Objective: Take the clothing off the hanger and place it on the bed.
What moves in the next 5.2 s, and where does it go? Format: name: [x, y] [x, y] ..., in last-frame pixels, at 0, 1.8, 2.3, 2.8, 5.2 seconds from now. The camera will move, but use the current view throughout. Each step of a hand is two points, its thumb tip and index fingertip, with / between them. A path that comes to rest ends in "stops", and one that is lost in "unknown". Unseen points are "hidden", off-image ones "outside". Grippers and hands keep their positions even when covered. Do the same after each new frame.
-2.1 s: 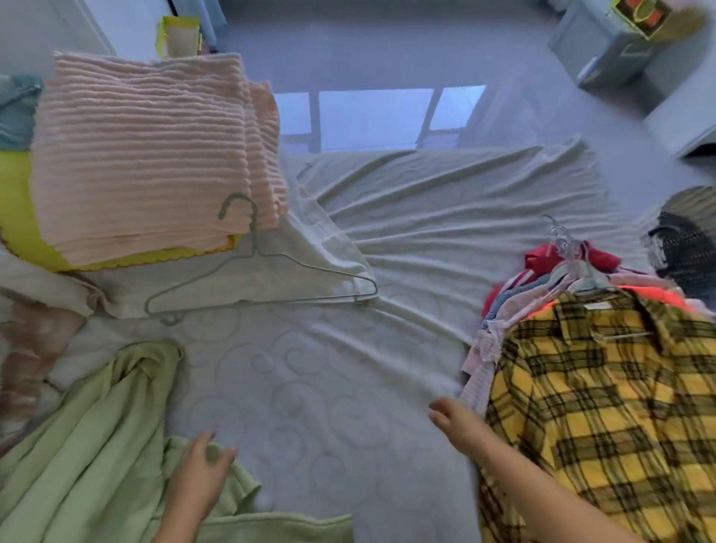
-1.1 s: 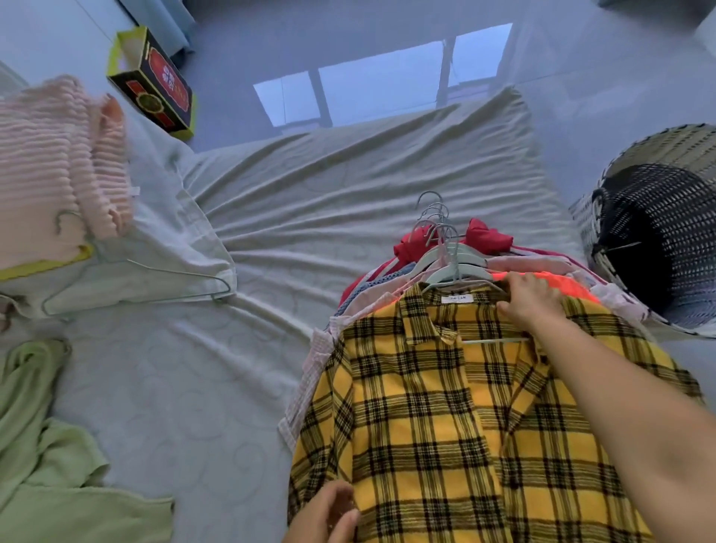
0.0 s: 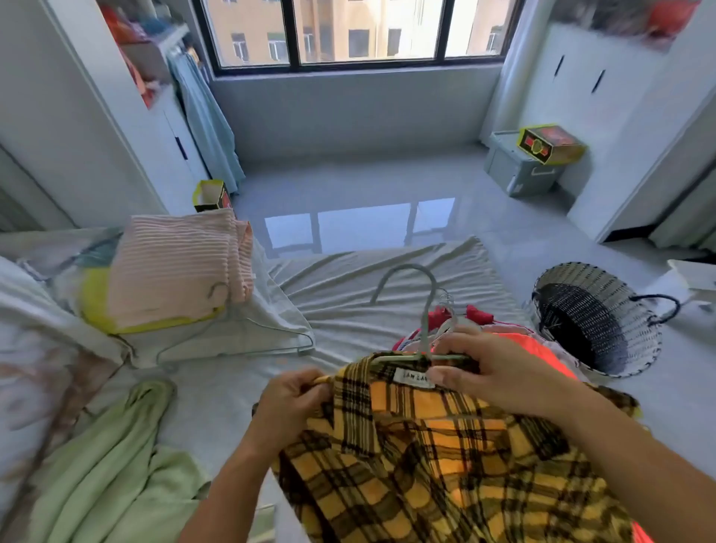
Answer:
yellow plaid shirt: [447, 470] [177, 535] [130, 502] [100, 480] [169, 473]
green wire hanger: [423, 358] [185, 336] [247, 257] [257, 362] [233, 338]
left hand: [341, 388]/[339, 400] [239, 478]/[241, 453] unknown
right hand: [434, 371]/[432, 365] [188, 344]/[168, 359] [256, 247]/[242, 245] [246, 345]/[248, 344] unknown

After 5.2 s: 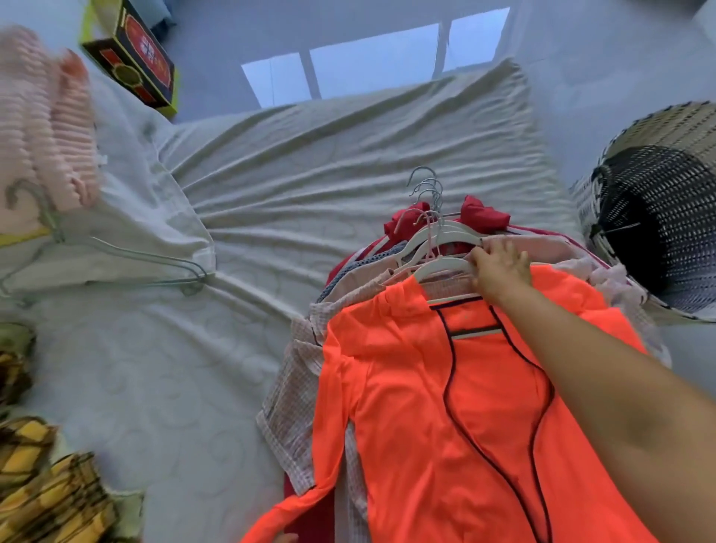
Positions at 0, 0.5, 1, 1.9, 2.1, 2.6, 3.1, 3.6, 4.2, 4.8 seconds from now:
neon orange jacket: hidden hidden hidden hidden hidden hidden hidden outside outside [22, 420]
white hanger with black grips: hidden hidden hidden hidden hidden hidden hidden outside [78, 316] [80, 276]

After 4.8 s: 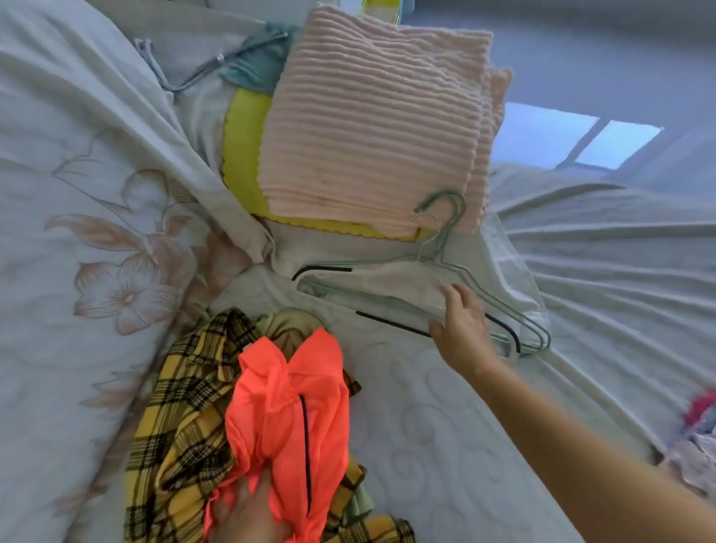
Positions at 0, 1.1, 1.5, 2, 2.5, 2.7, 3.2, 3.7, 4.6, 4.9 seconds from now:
neon orange jacket: [289, 425] [304, 450] stops
pink gingham blouse: [691, 465] [691, 465] outside outside outside outside hidden outside outside [254, 453]
pink wire hanger: hidden outside outside hidden hidden hidden hidden hidden outside [568, 397]
left hand: [298, 517]/[264, 444] outside outside outside unknown
right hand: [435, 325]/[446, 289] outside outside unknown

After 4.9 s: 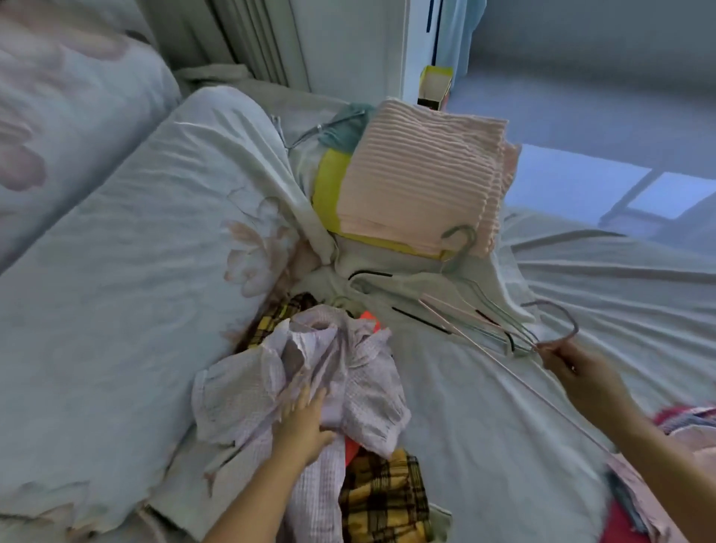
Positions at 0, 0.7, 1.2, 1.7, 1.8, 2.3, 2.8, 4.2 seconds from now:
pink gingham blouse: [308, 397] [315, 397] [317, 379] stops
pink wire hanger: [520, 358] [434, 293] stops
pink lettered sweatshirt: [671, 481] [671, 481] [671, 481] [671, 481] [671, 481] outside outside outside
left hand: [338, 424]/[320, 375] [338, 416]/[324, 377] [396, 400]/[373, 374] [707, 542]/[696, 531] outside outside outside outside
right hand: [545, 359]/[535, 354] [444, 301]/[453, 271] [583, 486]/[587, 481] outside outside outside outside unknown

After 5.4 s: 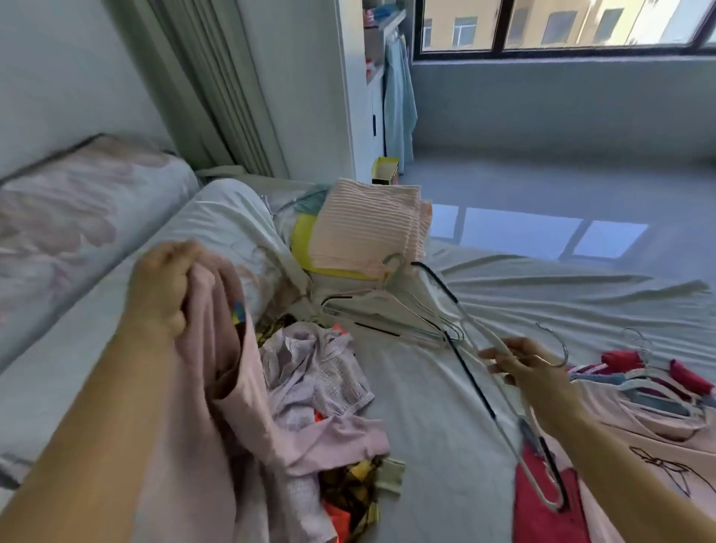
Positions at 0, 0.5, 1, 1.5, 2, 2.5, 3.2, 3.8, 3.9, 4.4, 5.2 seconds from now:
pink lettered sweatshirt: [229, 414] [271, 444] [269, 458] [242, 440] stops
white hanger with black grips: [492, 375] [408, 331] [373, 307] stops
pink graphic T-shirt: [649, 465] [649, 465] [649, 465] [649, 465] [649, 465] outside [715, 531] [655, 457] [622, 443] [450, 441] [254, 415]
white hanger with black grips: [651, 390] [651, 390] [651, 390] [651, 390] [651, 390] [647, 398] outside outside outside outside [485, 374]
left hand: [210, 244]/[214, 253] [291, 396]/[274, 373] [299, 397]/[289, 381] [330, 380]/[312, 371] [523, 486]/[517, 473] [567, 494]/[573, 485] outside [557, 317]/[579, 322] [499, 313]/[515, 318] [506, 331]/[514, 353] [233, 272]/[235, 270]
right hand: [494, 355]/[488, 348] [410, 319]/[405, 311] [383, 295]/[396, 288] [485, 433]/[489, 436] [672, 428]/[669, 421] [684, 407]/[680, 401] outside outside outside outside [511, 373]/[500, 363]

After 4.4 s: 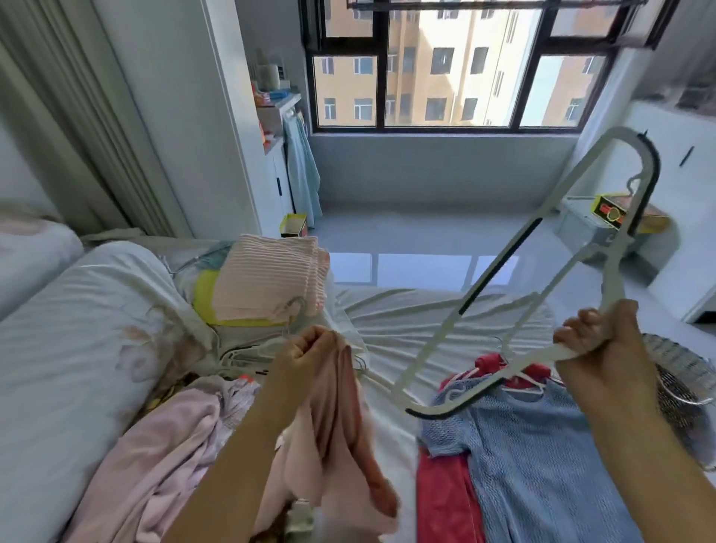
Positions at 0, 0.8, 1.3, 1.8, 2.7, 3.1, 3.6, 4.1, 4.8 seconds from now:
pink graphic T-shirt: [330, 448] [123, 454] [183, 465] [207, 469] [226, 440] [236, 424] stops
white hanger with black grips: [548, 291] [352, 380] [287, 351] [276, 355] [293, 358] stops
blue knit top: [537, 465] [537, 465] [537, 465] [537, 465] [537, 465] [555, 404] [565, 391] [436, 324] [431, 346]
white hanger with metal hook: [520, 381] [520, 381] [520, 381] [520, 381] [520, 381] [520, 381] [546, 323] [431, 239] [482, 228]
left hand: [334, 332]/[338, 347] [104, 320]/[105, 318] unknown
right hand: [635, 292]/[604, 304] [372, 376]/[361, 368] [294, 348]/[292, 347] [307, 374]/[316, 360] [540, 394]/[543, 381] [535, 391]/[542, 387] [577, 322]/[584, 324] [561, 268]/[548, 272] [495, 246]/[485, 224]

